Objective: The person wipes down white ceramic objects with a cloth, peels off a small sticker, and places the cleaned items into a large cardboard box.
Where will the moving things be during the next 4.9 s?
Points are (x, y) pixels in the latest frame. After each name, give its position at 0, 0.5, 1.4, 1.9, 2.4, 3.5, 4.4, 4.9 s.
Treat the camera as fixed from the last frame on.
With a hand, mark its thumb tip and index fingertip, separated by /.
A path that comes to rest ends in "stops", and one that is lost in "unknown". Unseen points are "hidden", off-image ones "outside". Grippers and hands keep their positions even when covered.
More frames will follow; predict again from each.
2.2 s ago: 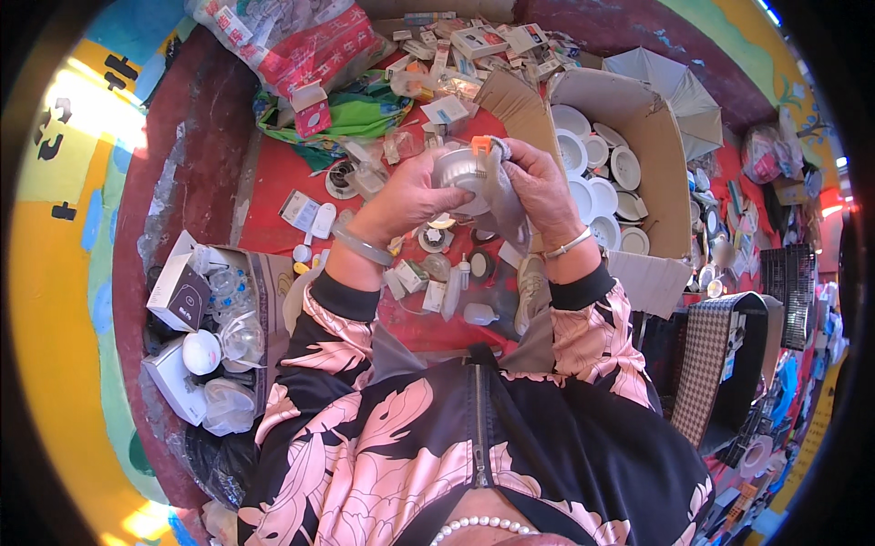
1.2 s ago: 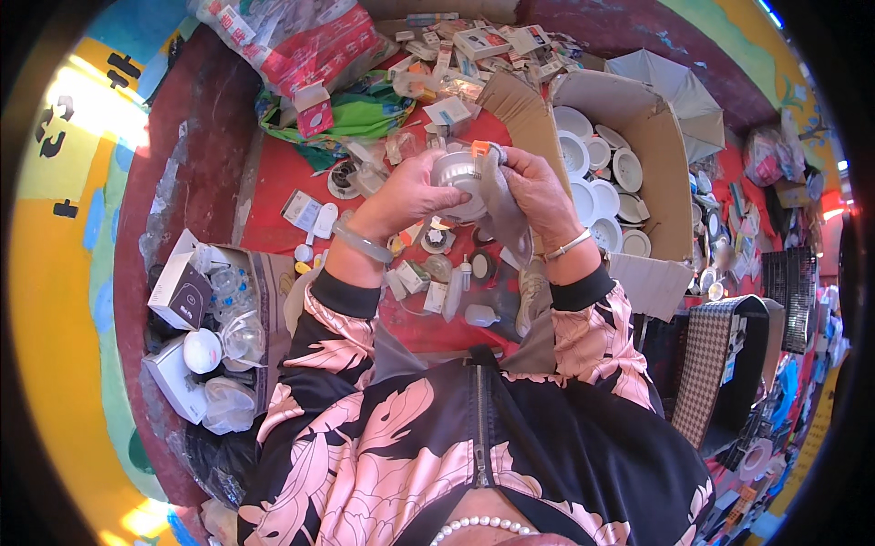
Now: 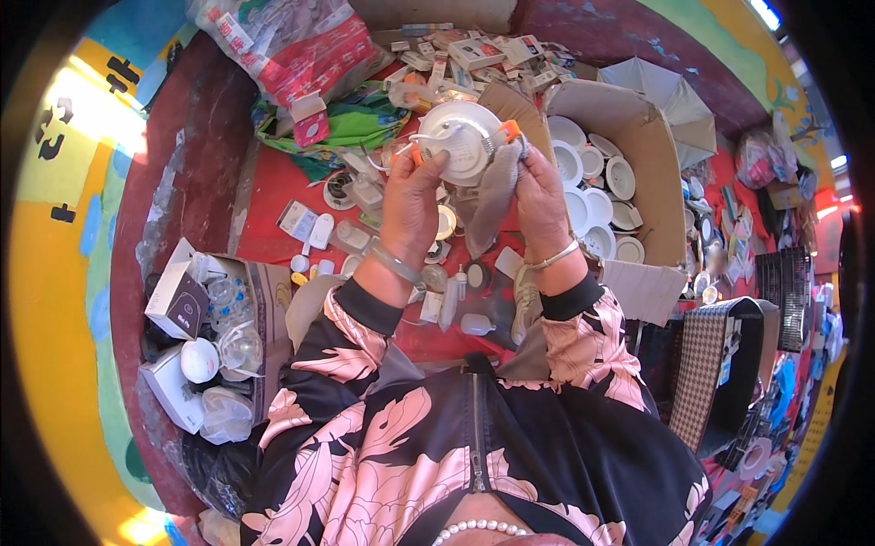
white round downlight with cable and orange clips: (459, 142) (420, 148) (452, 166) (475, 223) (467, 172) (447, 147) (463, 174) (462, 167)
grey wiping cloth: (492, 195) (527, 162) (498, 202) (513, 213) (502, 215) (472, 205) (483, 165) (550, 146)
left hand: (441, 153)/(442, 138) (387, 141)/(403, 122) (453, 171)/(436, 127) (487, 232)/(490, 182) (469, 185)/(471, 157) (440, 154)/(444, 133) (441, 158)/(470, 153) (418, 146)/(448, 143)
right hand: (509, 161)/(498, 139) (567, 138)/(546, 128) (498, 176)/(485, 155) (497, 200)/(486, 189) (515, 160)/(503, 151) (490, 168)/(480, 152) (492, 159)/(494, 134) (589, 133)/(571, 117)

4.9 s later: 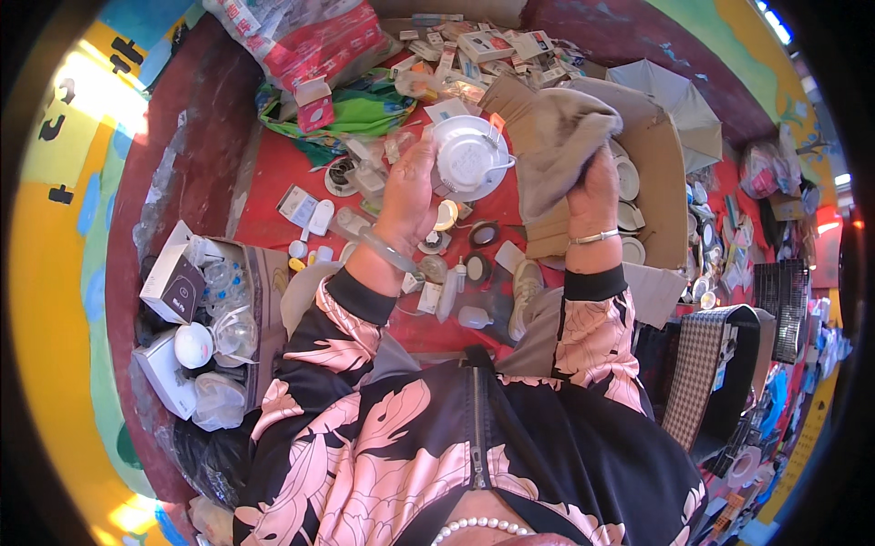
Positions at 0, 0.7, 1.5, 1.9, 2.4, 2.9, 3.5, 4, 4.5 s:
white round downlight with cable and orange clips: (469, 157) (475, 168) (476, 183) (460, 161) (468, 163) (452, 151) (450, 146) (467, 158) (480, 153)
grey wiping cloth: (558, 141) (543, 152) (503, 201) (547, 167) (505, 197) (540, 172) (461, 181) (535, 173) (494, 177)
left hand: (425, 133)/(456, 132) (450, 147)/(464, 150) (470, 169)/(470, 171) (422, 132)/(444, 137) (430, 136)/(455, 139) (413, 131)/(438, 128) (423, 137)/(450, 148) (443, 141)/(460, 139) (484, 184)/(491, 164)
right hand: (598, 131)/(581, 114) (562, 134)/(546, 125) (510, 174)/(500, 161) (577, 138)/(572, 123) (506, 167)/(497, 153) (580, 135)/(571, 131) (465, 192)/(450, 174) (569, 131)/(565, 115) (506, 164)/(492, 149)

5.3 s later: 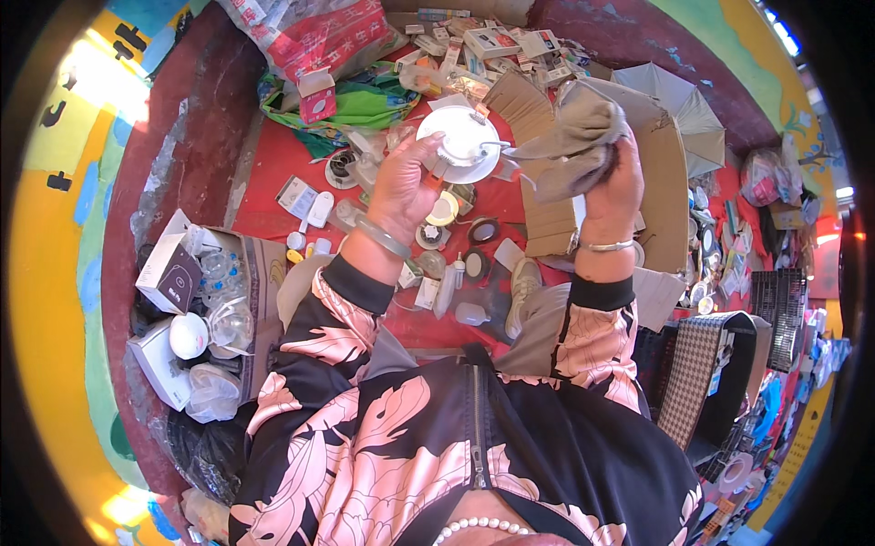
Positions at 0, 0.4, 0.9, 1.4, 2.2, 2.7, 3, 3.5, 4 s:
white round downlight with cable and orange clips: (458, 143) (447, 138) (442, 141) (467, 124) (438, 118) (425, 112) (400, 104) (376, 96) (449, 113)
grey wiping cloth: (571, 142) (455, 151) (503, 158) (484, 189) (458, 191) (452, 194) (446, 202) (449, 209) (462, 206)
left hand: (439, 136)/(449, 122) (434, 137)/(443, 122) (422, 129)/(432, 120) (466, 141)/(472, 129) (401, 107)/(428, 102) (426, 121)/(424, 103) (398, 111)/(401, 98) (371, 103)/(375, 90) (424, 117)/(461, 116)
right hand: (619, 135)/(610, 112) (489, 156)/(473, 135) (521, 143)/(513, 121) (489, 150)/(485, 144) (474, 185)/(471, 172) (460, 187)/(464, 176) (450, 192)/(443, 185) (446, 207)/(432, 195) (462, 167)/(445, 176)

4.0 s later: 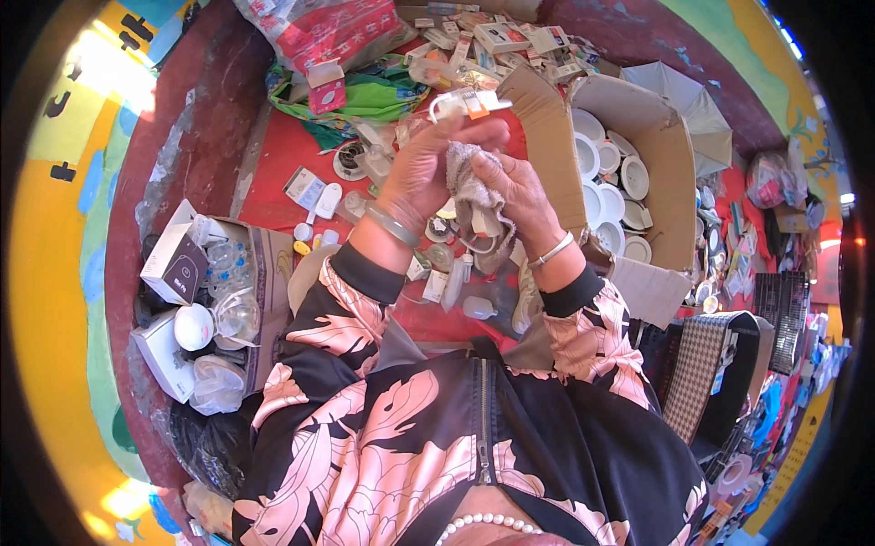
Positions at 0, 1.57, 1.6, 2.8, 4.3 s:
white round downlight with cable and orange clips: (465, 105) (339, 160) (345, 158) (403, 153) (401, 147)
grey wiping cloth: (477, 198) (570, 147) (534, 149) (488, 160) (482, 162)
left hand: (440, 108)/(477, 109) (359, 101)/(366, 85) (370, 102)/(377, 86) (469, 125)/(484, 129) (440, 120)/(452, 120)
right hand: (477, 160)/(459, 168) (598, 132)/(584, 117) (577, 134)/(564, 118) (500, 146)/(496, 124) (489, 152)/(488, 127)

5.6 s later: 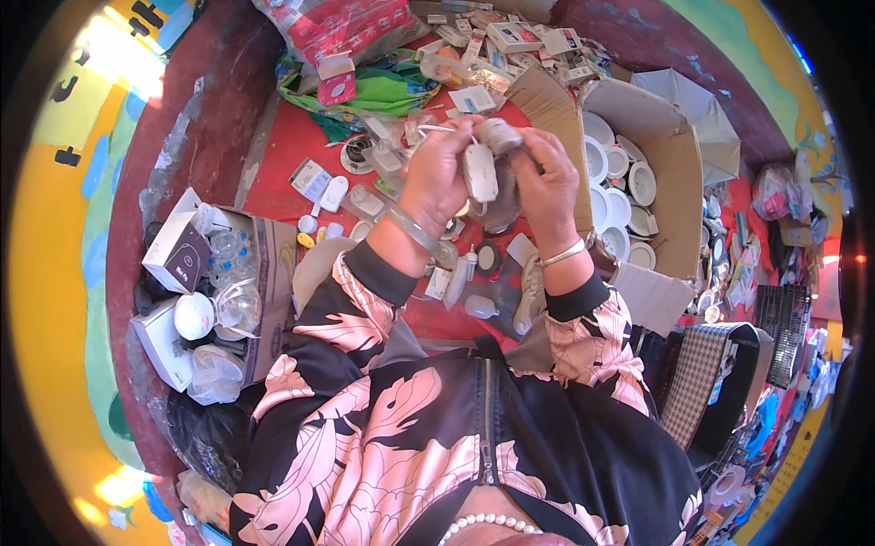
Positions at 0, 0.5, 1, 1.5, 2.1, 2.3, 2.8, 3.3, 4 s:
white round downlight with cable and orange clips: (420, 141) (397, 154) (436, 196) (476, 241) (467, 232) (472, 232) (488, 236) stops
grey wiping cloth: (500, 169) (487, 206) (531, 213) (567, 159) (504, 180) (540, 187) (525, 161) (520, 161) (525, 153)
left hand: (467, 122)/(483, 118) (454, 118)/(470, 115) (513, 168)/(527, 128) (483, 127)/(501, 138) (486, 139)/(502, 132) (500, 149)/(513, 132) (484, 131)/(501, 136) (488, 134)/(503, 145) (471, 121)/(493, 129)
right hand: (517, 152)/(512, 134) (494, 162)/(487, 149) (553, 147)/(542, 137) (584, 140)/(589, 108) (514, 157)/(508, 139) (537, 166)/(528, 149) (534, 151)/(529, 135) (532, 157)/(527, 142) (557, 137)/(548, 120)

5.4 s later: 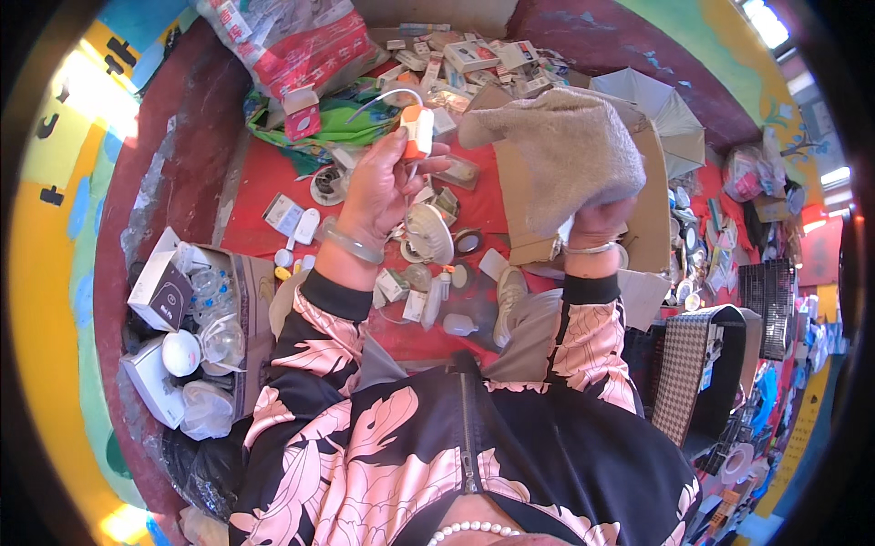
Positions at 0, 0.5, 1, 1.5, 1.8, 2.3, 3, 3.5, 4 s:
white round downlight with cable and orange clips: (429, 233) (425, 232) (423, 214) (419, 227) (421, 213) (463, 160) (462, 195) (439, 159) (459, 159)
grey wiping cloth: (563, 154) (565, 178) (525, 180) (434, 243) (457, 213) (495, 185) (503, 200) (494, 187) (476, 176)
left hand: (399, 130)/(427, 130) (396, 130)/(421, 129) (380, 120)/(404, 115) (378, 112)/(398, 102) (391, 110)/(410, 104) (455, 156)/(452, 146) (467, 197)/(471, 176) (427, 147)/(436, 135) (442, 161)/(456, 156)
right hand: (618, 157)/(587, 128) (598, 160)/(586, 147) (537, 152)/(523, 136) (417, 198)/(399, 189) (450, 177)/(436, 167) (519, 148)/(502, 133) (499, 163)/(483, 154) (494, 150)/(476, 142) (465, 164)/(473, 142)

